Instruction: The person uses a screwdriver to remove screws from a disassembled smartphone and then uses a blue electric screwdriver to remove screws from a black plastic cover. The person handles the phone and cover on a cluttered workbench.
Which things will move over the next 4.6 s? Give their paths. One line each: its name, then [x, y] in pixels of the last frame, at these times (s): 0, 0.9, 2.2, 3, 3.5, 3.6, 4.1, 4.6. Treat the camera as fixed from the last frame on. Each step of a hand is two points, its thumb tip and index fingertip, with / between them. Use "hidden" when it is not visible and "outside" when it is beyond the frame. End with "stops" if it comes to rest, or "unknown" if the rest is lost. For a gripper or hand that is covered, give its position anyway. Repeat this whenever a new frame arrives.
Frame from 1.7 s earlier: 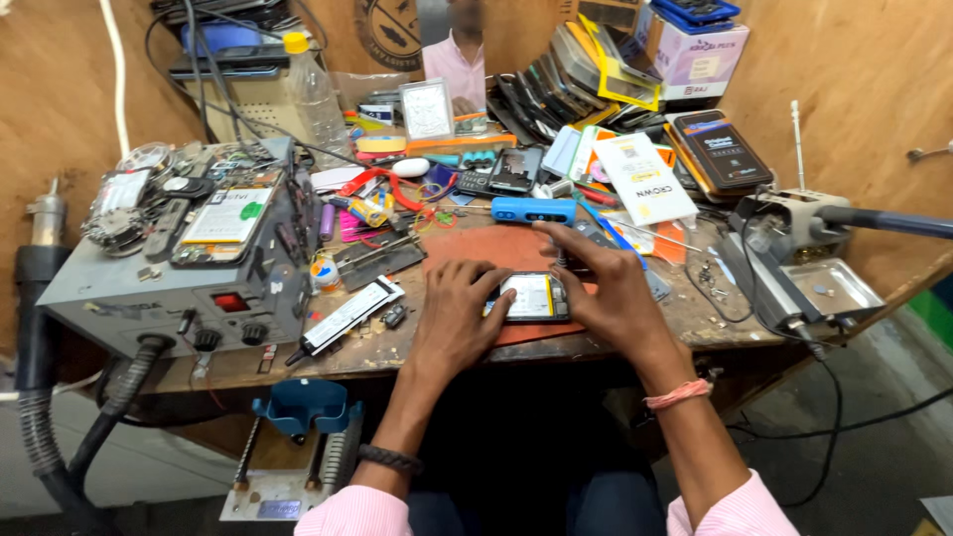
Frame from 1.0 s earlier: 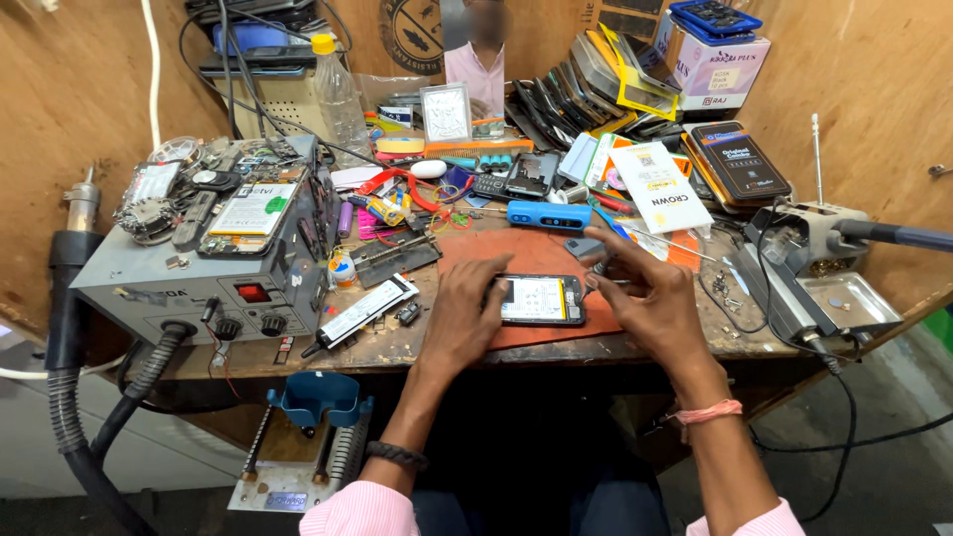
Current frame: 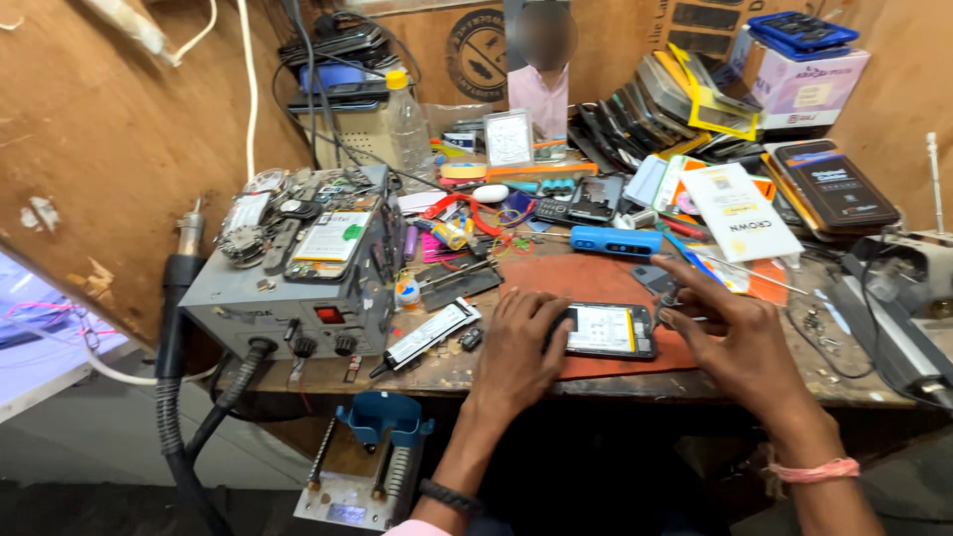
silver precision screwdriver: [669, 298] [699, 307] [701, 310] [637, 300] [592, 289] stops
left hand: [565, 326]/[565, 303] [616, 321]/[615, 309] [615, 356]/[614, 317] [516, 328]/[524, 297] [512, 335]/[527, 319] [485, 326]/[499, 302] [474, 325]/[491, 304] [479, 326]/[495, 311]
right hand: [666, 320]/[665, 255] [693, 313]/[736, 260] [690, 315]/[733, 261] [636, 316]/[643, 289] [604, 289]/[606, 272] [621, 299]/[623, 278] [651, 322]/[654, 311] [645, 316]/[651, 302]

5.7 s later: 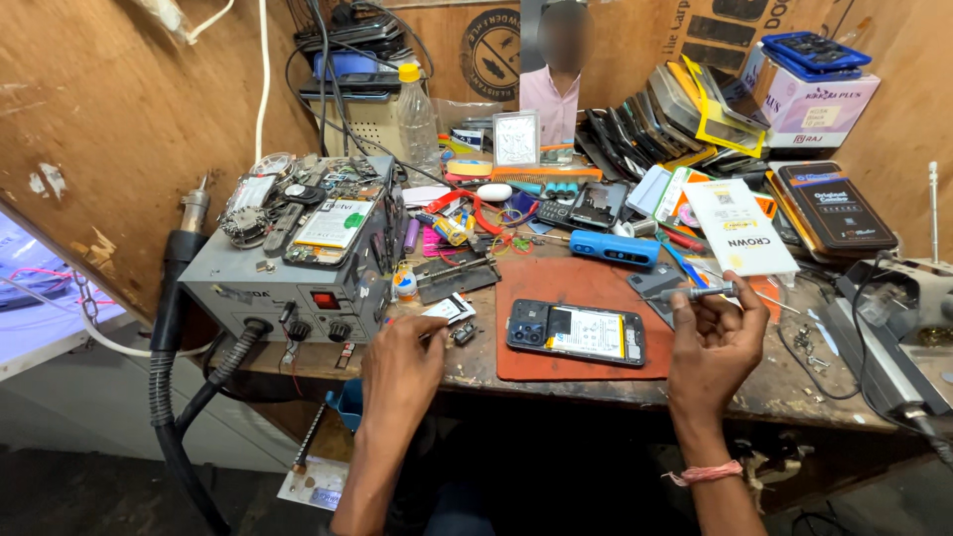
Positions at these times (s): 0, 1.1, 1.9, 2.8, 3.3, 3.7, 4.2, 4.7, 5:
silver precision screwdriver: [700, 293] [700, 294] [677, 297] [615, 266] [588, 272] [587, 290] [561, 294] stops
left hand: [443, 333]/[442, 323] [466, 321]/[459, 324] [548, 284]/[541, 282] [520, 317]/[530, 294] [507, 309]/[520, 295] [505, 316]/[519, 301] [498, 320]/[505, 316] stops
right hand: [678, 299]/[728, 276] [679, 298]/[725, 275] [654, 303]/[698, 261] [611, 268]/[650, 217] [590, 274]/[620, 222] [590, 287]/[613, 244] [566, 290]/[584, 256] [570, 287]/[592, 255] [569, 287]/[592, 255]

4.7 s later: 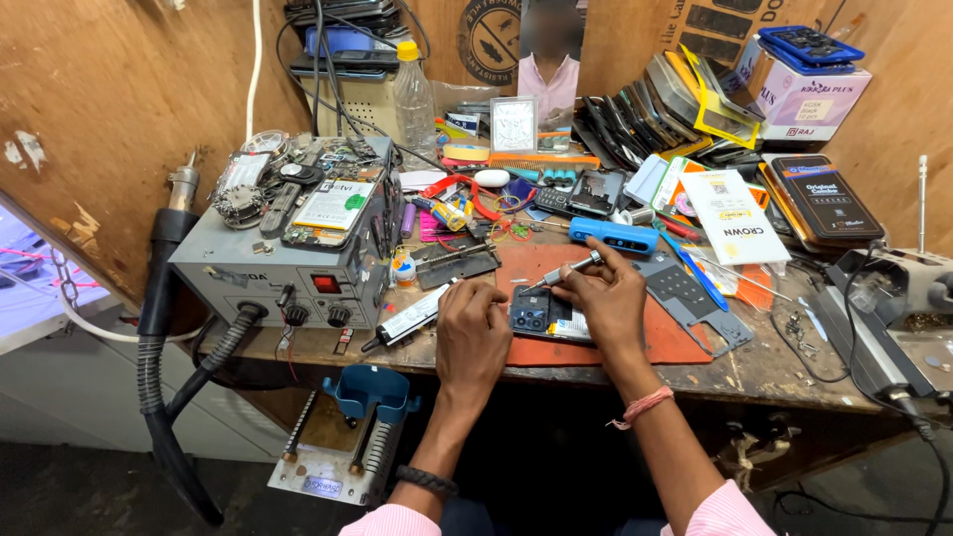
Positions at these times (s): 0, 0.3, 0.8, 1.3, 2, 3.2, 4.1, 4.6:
silver precision screwdriver: [558, 275] [557, 276] [560, 273] [538, 269] [548, 266] [557, 263] [530, 263] [535, 261]
right hand: [566, 269]/[588, 237] [565, 269]/[588, 238] [565, 268]/[589, 235] [538, 267]/[549, 209] [548, 270]/[565, 212] [544, 271]/[581, 221] [518, 278]/[525, 214] [527, 263]/[530, 213]

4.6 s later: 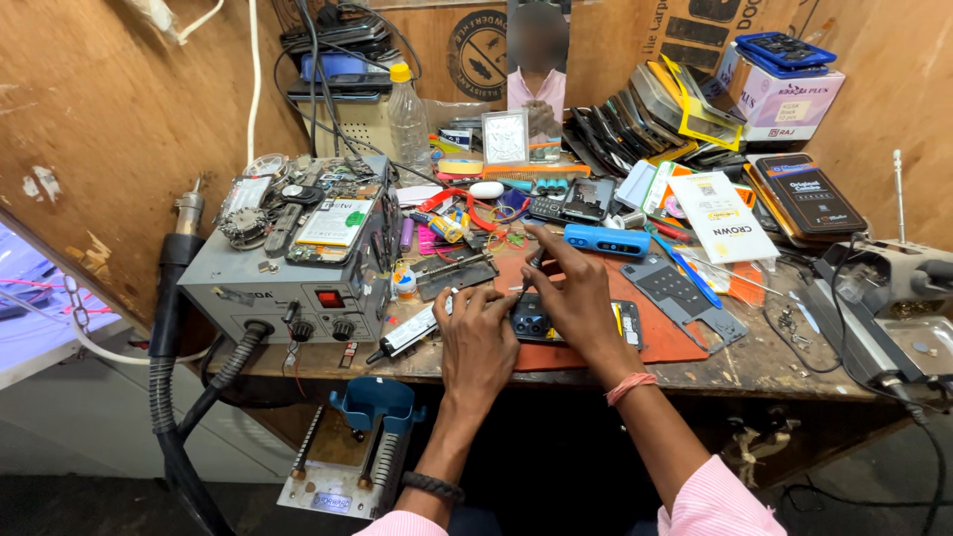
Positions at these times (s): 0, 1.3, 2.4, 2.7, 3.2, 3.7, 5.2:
silver precision screwdriver: [532, 268] [529, 269] [521, 270] [524, 270] [528, 266] [524, 271] [655, 281]
left hand: [502, 316]/[513, 297] [505, 314]/[513, 295] [557, 355]/[501, 249] [557, 355]/[508, 249] [560, 353]/[511, 252] [558, 355]/[510, 255] [467, 318]/[460, 312]
right hand: [524, 270]/[525, 222] [523, 276]/[513, 222] [514, 281]/[503, 233] [513, 281]/[504, 233] [528, 280]/[511, 223] [522, 285]/[503, 231] [647, 286]/[683, 240]

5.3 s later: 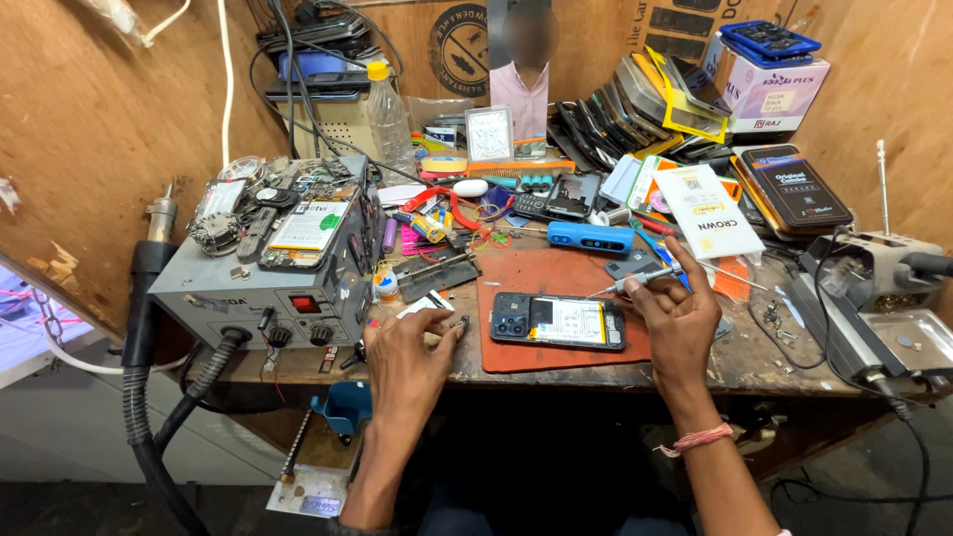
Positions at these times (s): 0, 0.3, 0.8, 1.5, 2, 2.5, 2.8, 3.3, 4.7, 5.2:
silver precision screwdriver: [637, 280] [638, 280] [631, 270] [535, 263] [637, 255] [700, 306] [676, 313] [661, 323] [664, 325] [655, 318]
left hand: [457, 331]/[446, 315] [465, 345]/[447, 316] [516, 332]/[494, 292] [483, 326]/[486, 302] [482, 315]/[491, 307] [476, 315]/[485, 300] [531, 351]/[531, 319] stops
right hand: [631, 285]/[666, 237] [631, 285]/[667, 236] [615, 281]/[653, 229] [534, 268]/[552, 212] [648, 256]/[678, 221] [712, 306]/[739, 274] [689, 311]/[713, 276] [665, 320]/[690, 281] [674, 328]/[695, 282] [656, 322]/[681, 270]

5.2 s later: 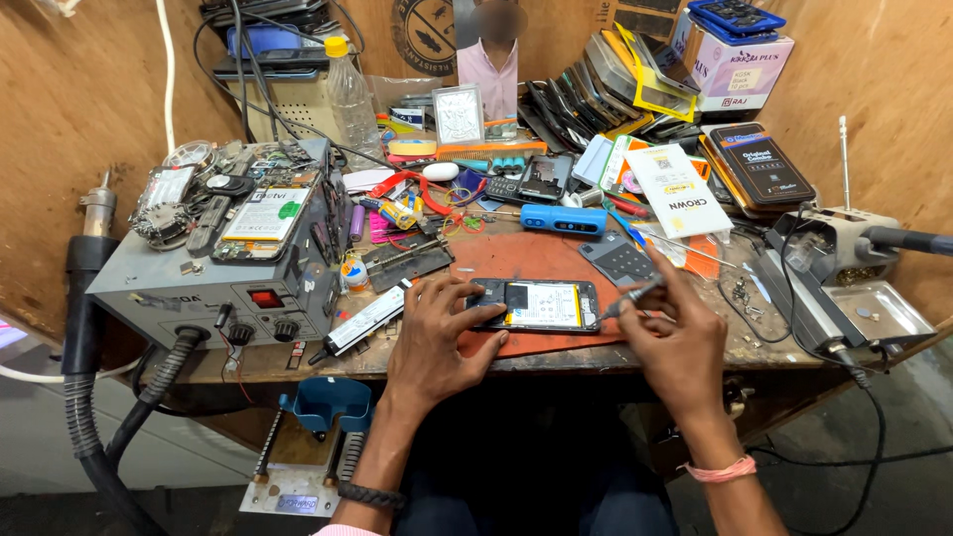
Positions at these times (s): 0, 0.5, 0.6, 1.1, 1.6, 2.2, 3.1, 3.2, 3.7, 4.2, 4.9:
silver precision screwdriver: [625, 299] [596, 291] [597, 292] [615, 294] [614, 296] [609, 299] [604, 294] [605, 296] [606, 294] [599, 290] [604, 299]
left hand: [501, 337]/[499, 311] [496, 337]/[496, 310] [496, 338]/[496, 311] [496, 338]/[497, 312] [496, 339]/[497, 312] [493, 340]/[496, 316] [493, 340]/[496, 313] [491, 336]/[486, 292] [447, 305]/[444, 265] [424, 314]/[431, 263] [428, 312]/[439, 271]
right hand: [626, 304]/[650, 250] [584, 301]/[585, 243] [593, 302]/[588, 246] [595, 303]/[603, 258] [597, 301]/[609, 251] [608, 306]/[603, 247] [584, 299]/[594, 247] [600, 304]/[590, 246] [588, 300]/[596, 252] [593, 309]/[587, 257] [602, 321]/[595, 266]

